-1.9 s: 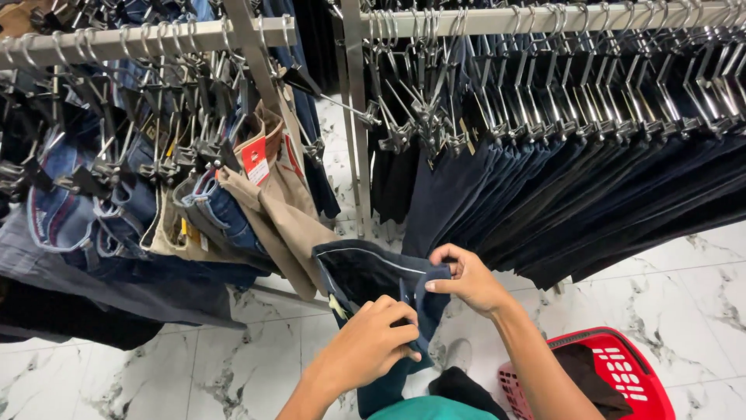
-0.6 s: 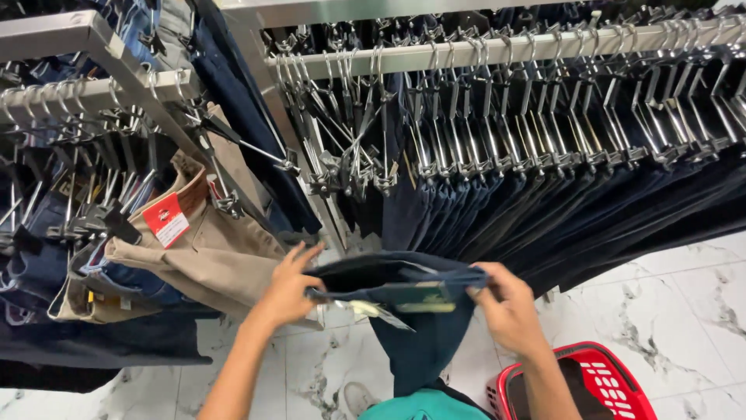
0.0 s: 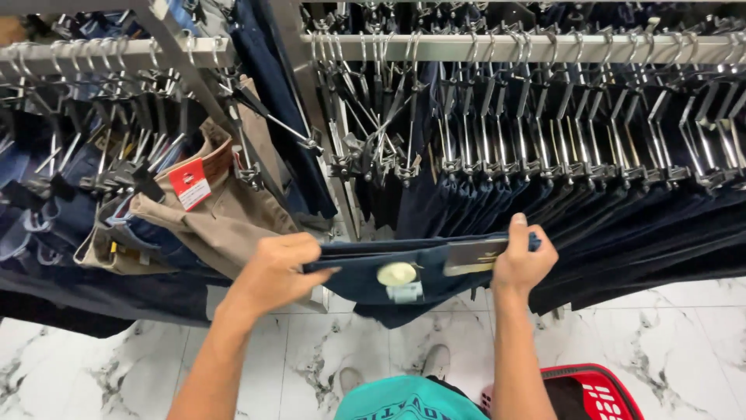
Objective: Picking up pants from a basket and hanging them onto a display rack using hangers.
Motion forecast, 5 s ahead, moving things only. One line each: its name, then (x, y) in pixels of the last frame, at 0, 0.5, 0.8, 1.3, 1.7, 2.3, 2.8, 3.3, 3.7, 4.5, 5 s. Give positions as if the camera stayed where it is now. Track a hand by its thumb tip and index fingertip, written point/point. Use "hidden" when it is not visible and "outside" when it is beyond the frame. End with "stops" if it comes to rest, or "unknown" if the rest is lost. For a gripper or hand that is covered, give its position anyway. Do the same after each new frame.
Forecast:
navy blue pants with tags: (414, 276) (405, 289) (385, 321) (401, 337) (397, 323) (382, 317) (388, 310) (422, 277) (440, 268) (428, 300) (402, 382)
metal clip hanger: (410, 123) (410, 123) (410, 123) (410, 123) (410, 123) (410, 123) (410, 123) (410, 123) (437, 129) (425, 189) (406, 318)
left hand: (331, 268)/(307, 277) (328, 294)/(322, 275) (349, 359)/(321, 300) (409, 318)/(409, 305) (393, 295)/(396, 287) (387, 302)/(386, 291) (405, 289)/(402, 266) (425, 184)/(410, 157) (436, 189)/(452, 166) (416, 261)/(429, 244) (392, 325)/(411, 300)
right hand: (519, 218)/(510, 251) (510, 239)/(514, 276) (464, 255)/(467, 291) (421, 329)/(437, 312) (439, 334)/(439, 325) (404, 344)/(425, 275) (426, 289)/(419, 278) (441, 266)/(429, 267) (454, 256)/(440, 257) (458, 294)/(444, 286) (440, 364)/(417, 348)

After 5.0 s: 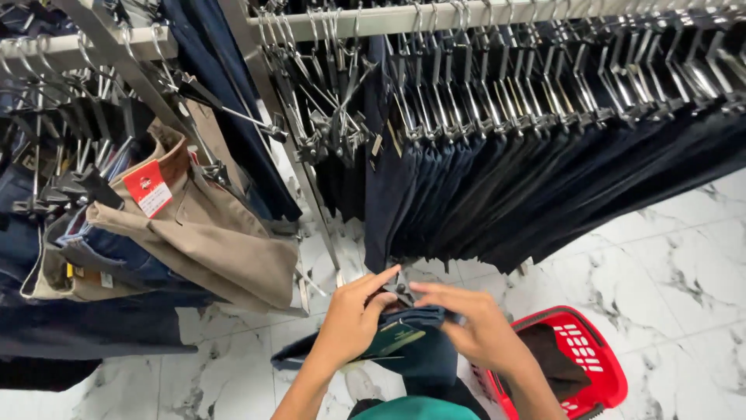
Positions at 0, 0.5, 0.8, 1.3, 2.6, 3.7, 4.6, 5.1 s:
navy blue pants with tags: (408, 344) (410, 374) (444, 372) (478, 369) (488, 330) (491, 349) (477, 347) (485, 337)
metal clip hanger: (399, 287) (396, 322) (391, 325) (389, 311) (462, 275) (587, 326) (596, 335) (600, 338)
left hand: (387, 294)/(401, 268) (404, 339)/(400, 309) (417, 325)/(412, 309) (458, 316)/(461, 303) (414, 234)/(415, 221) (495, 303)/(494, 289) (468, 292)/(469, 291) (471, 304)/(471, 297)
right hand: (439, 320)/(416, 309) (444, 344)/(435, 339) (467, 339)/(456, 331) (492, 330)/(481, 304) (585, 307)/(569, 296) (517, 296)/(498, 261) (500, 316)/(500, 284) (501, 315)/(501, 293)

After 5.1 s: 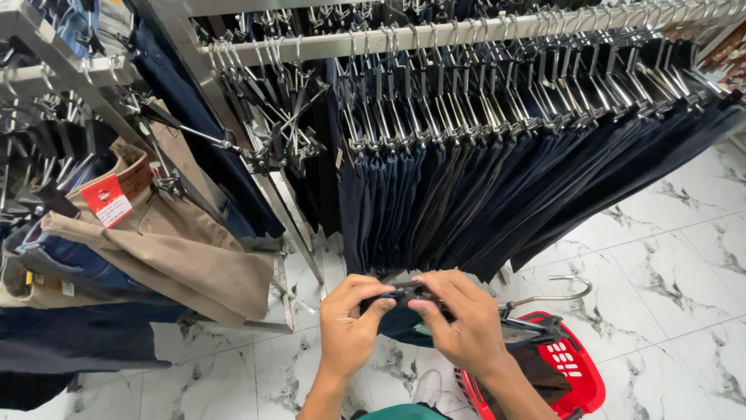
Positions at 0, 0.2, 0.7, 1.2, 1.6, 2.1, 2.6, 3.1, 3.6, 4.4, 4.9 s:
navy blue pants with tags: (402, 324) (394, 328) (413, 321) (418, 312) (428, 317) (415, 309) (399, 311) (365, 319) (310, 269) (330, 138) (330, 103)
metal clip hanger: (495, 317) (491, 318) (459, 303) (469, 264) (467, 270) (431, 281) (449, 271) (418, 261) (355, 219) (336, 133) (338, 115)
left hand: (393, 295)/(394, 289) (389, 295)/(389, 286) (375, 294)/(380, 279) (334, 286)/(335, 269) (339, 340)/(345, 331) (334, 340)/(341, 331) (320, 342)/(328, 334) (295, 342)/(305, 335) (319, 326)/(327, 319) (351, 213)/(349, 191) (350, 195)/(351, 167)
right hand: (412, 302)/(415, 283) (404, 309)/(408, 281) (467, 318)/(497, 311) (468, 279)/(463, 266) (467, 287)/(459, 267) (438, 292)/(429, 269) (450, 282)/(442, 261) (415, 282)/(409, 260) (354, 230)/(349, 212) (318, 112)/(330, 89) (330, 71)/(332, 38)

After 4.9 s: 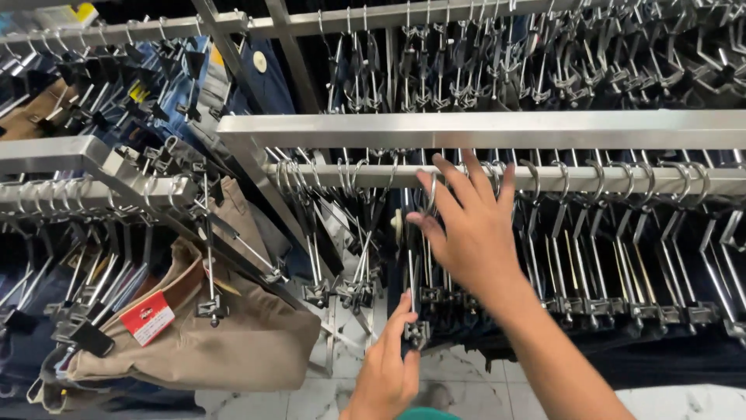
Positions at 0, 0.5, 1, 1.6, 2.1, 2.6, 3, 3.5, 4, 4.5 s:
navy blue pants with tags: (401, 278) (402, 278) (405, 247) (394, 308) (399, 309) (399, 313) (392, 334) stops
metal clip hanger: (413, 257) (404, 245) (391, 242) (386, 249) (395, 236) (399, 240) (389, 240) stops
bunch of empty metal clip hangers: (359, 245) (359, 245) (359, 245) (354, 209) (342, 212) (343, 213) (344, 232) (367, 247) (371, 247) (376, 253)
left hand: (408, 350)/(416, 315) (404, 344)/(414, 313) (397, 312)/(392, 273) (377, 250)/(366, 209) (360, 251)/(355, 221) (374, 237)/(365, 227) (353, 245)/(365, 233) (352, 271)/(350, 253) (380, 295)/(359, 234) (386, 277)/(364, 244)
right hand: (411, 215)/(421, 177) (408, 219)/(431, 162) (405, 227)/(428, 182) (405, 238)/(421, 190) (408, 199)/(417, 149) (409, 196)/(413, 152) (379, 266)/(400, 212) (376, 318)/(366, 284) (383, 319)/(379, 301) (368, 328)/(383, 301)

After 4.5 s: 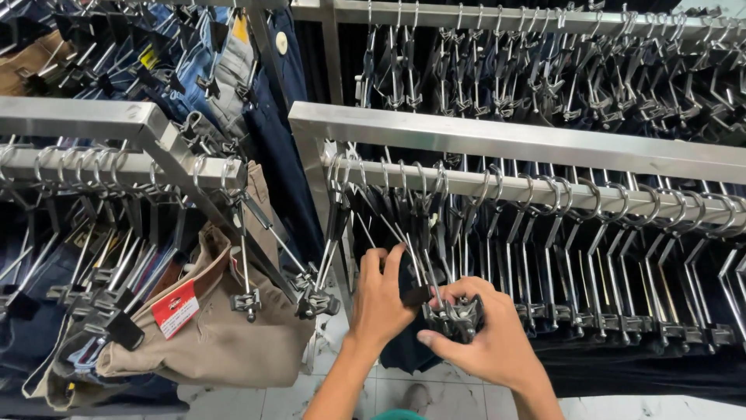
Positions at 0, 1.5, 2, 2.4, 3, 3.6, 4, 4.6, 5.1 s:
bunch of empty metal clip hangers: (429, 259) (418, 258) (410, 256) (415, 255) (421, 277) (460, 375) (465, 350) (437, 365) (398, 377)
left hand: (424, 284)/(403, 248) (374, 336)/(373, 310) (350, 328)/(346, 303) (367, 315)/(369, 284) (356, 305)/(354, 283) (432, 325)/(445, 258) (438, 254)/(449, 230) (387, 325)/(389, 292) (325, 323)/(332, 306)
right hand: (423, 336)/(439, 309) (463, 292)/(458, 253) (402, 195)/(413, 171) (396, 185)/(404, 169) (425, 185)/(431, 162) (444, 264)/(462, 277) (432, 231)/(463, 223) (455, 236)/(470, 256) (423, 277)/(433, 291)

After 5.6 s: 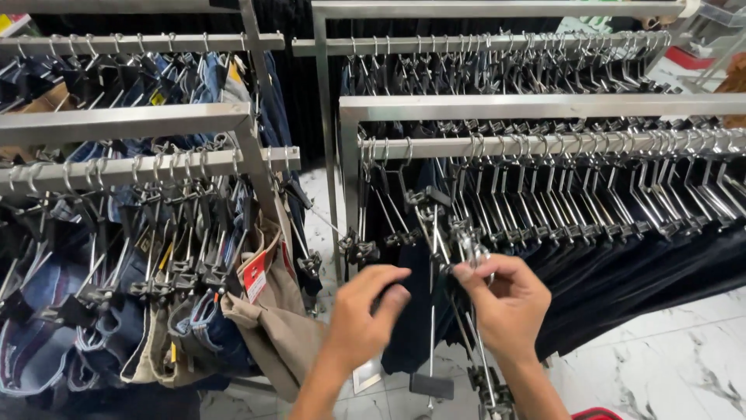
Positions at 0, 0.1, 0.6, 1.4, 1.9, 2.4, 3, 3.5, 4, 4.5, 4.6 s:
bunch of empty metal clip hangers: (460, 309) (451, 323) (419, 383) outside outside outside outside outside (413, 396) (339, 343) (326, 342)
metal clip hanger: (317, 213) (317, 213) (317, 213) (317, 213) (317, 213) (317, 213) (317, 213) (317, 213) (313, 208) (299, 217) (300, 219)
left hand: (405, 292)/(408, 271) (432, 321)/(429, 285) (412, 350)/(416, 344) (367, 395)/(356, 402) (408, 403)/(415, 401) (461, 415)/(462, 413) outside outside/(484, 418) (328, 276)/(346, 237) (299, 259)/(302, 255) (288, 268)/(301, 253)
right hand: (460, 268)/(473, 270) (450, 287)/(463, 290) (419, 350)/(437, 320) (406, 400)/(414, 388) (413, 406)/(421, 399) (464, 410)/(459, 392) (483, 406)/(469, 395) (469, 409)/(462, 401) (396, 365)/(389, 356) (327, 298)/(319, 288) (321, 289)/(313, 278)

